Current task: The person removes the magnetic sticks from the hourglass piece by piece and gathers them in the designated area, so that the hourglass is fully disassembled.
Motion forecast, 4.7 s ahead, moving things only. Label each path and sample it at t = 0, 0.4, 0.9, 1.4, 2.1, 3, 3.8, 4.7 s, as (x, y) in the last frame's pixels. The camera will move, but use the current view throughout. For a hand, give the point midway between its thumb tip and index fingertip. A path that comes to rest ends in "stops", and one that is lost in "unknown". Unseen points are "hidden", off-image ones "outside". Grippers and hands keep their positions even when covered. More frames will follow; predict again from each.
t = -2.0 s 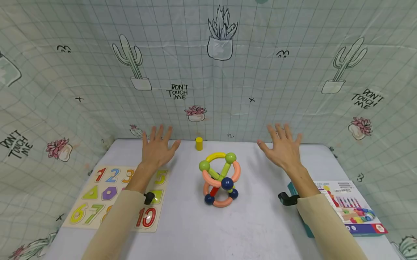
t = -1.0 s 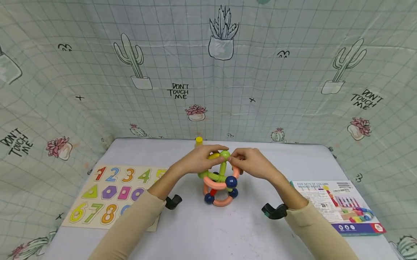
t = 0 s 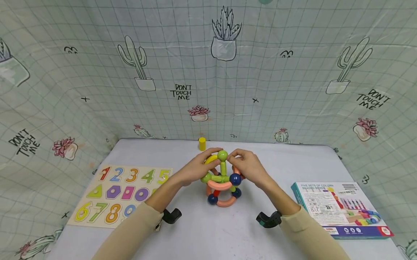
magnetic stick-and-ball hourglass structure: (223, 182) (223, 182) (223, 182) (223, 182) (222, 181) (218, 182) (216, 185) (215, 186)
pink curved magnetic stick: (236, 170) (236, 170) (236, 170) (236, 169) (237, 159) (240, 162) (242, 164) (240, 166)
right hand: (229, 159) (229, 159) (229, 158) (228, 159) (230, 155) (237, 153) (243, 157) (241, 161)

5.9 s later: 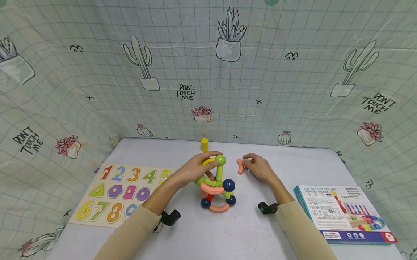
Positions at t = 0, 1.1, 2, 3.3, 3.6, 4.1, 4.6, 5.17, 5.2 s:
magnetic stick-and-ball hourglass structure: (218, 187) (217, 187) (216, 187) (216, 187) (213, 188) (211, 190) (210, 193) stops
green magnetic ball: (220, 160) (221, 160) (223, 160) (228, 157) (237, 163) (244, 178) (248, 180) stops
green straight magnetic stick: (220, 173) (219, 174) (220, 172) (219, 172) (218, 173) (217, 175) (216, 177) stops
left hand: (222, 158) (216, 159) (215, 160) (215, 160) (213, 160) (213, 162) (213, 165) stops
right hand: (244, 159) (221, 160) (223, 160) (227, 158) (235, 163) (243, 178) (248, 180) stops

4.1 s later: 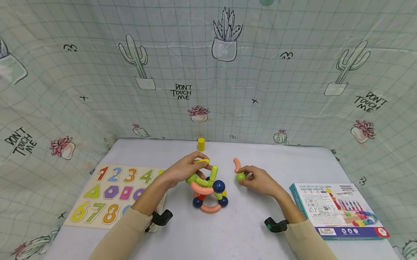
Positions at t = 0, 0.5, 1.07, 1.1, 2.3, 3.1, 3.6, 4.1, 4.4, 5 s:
right hand: (240, 177) (244, 179) (245, 178) (245, 178) (243, 183) (234, 174) (216, 178) (213, 180) stops

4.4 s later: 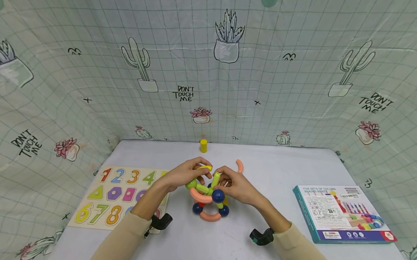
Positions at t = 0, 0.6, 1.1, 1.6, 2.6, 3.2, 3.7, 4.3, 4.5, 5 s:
green straight magnetic stick: (216, 180) (215, 180) (216, 179) (228, 171) (252, 207) (251, 209) stops
right hand: (215, 182) (214, 182) (215, 181) (226, 172) (251, 201) (250, 203) (252, 204) (252, 200) (245, 191) (212, 170)

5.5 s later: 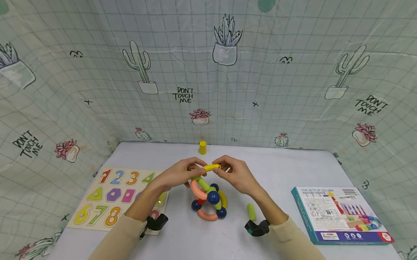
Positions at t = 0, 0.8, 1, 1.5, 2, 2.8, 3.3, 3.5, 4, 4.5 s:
yellow curved magnetic stick: (211, 167) (211, 168) (210, 168) (213, 177) (214, 175) (214, 174) (214, 173) (214, 173) (215, 172) (227, 167)
right hand: (215, 167) (217, 169) (215, 168) (210, 171) (210, 168) (210, 167) (211, 167) (211, 166) (213, 165) (226, 158)

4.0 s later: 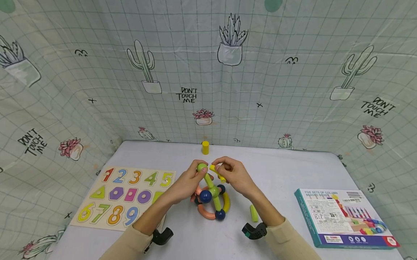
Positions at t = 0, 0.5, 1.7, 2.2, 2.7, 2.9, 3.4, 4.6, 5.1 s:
yellow curved magnetic stick: (218, 173) (230, 168) (250, 168) (250, 170) (247, 170) stops
right hand: (216, 166) (229, 159) (250, 163) (251, 164) (249, 165) (249, 165) (249, 164) (215, 162) (209, 168)

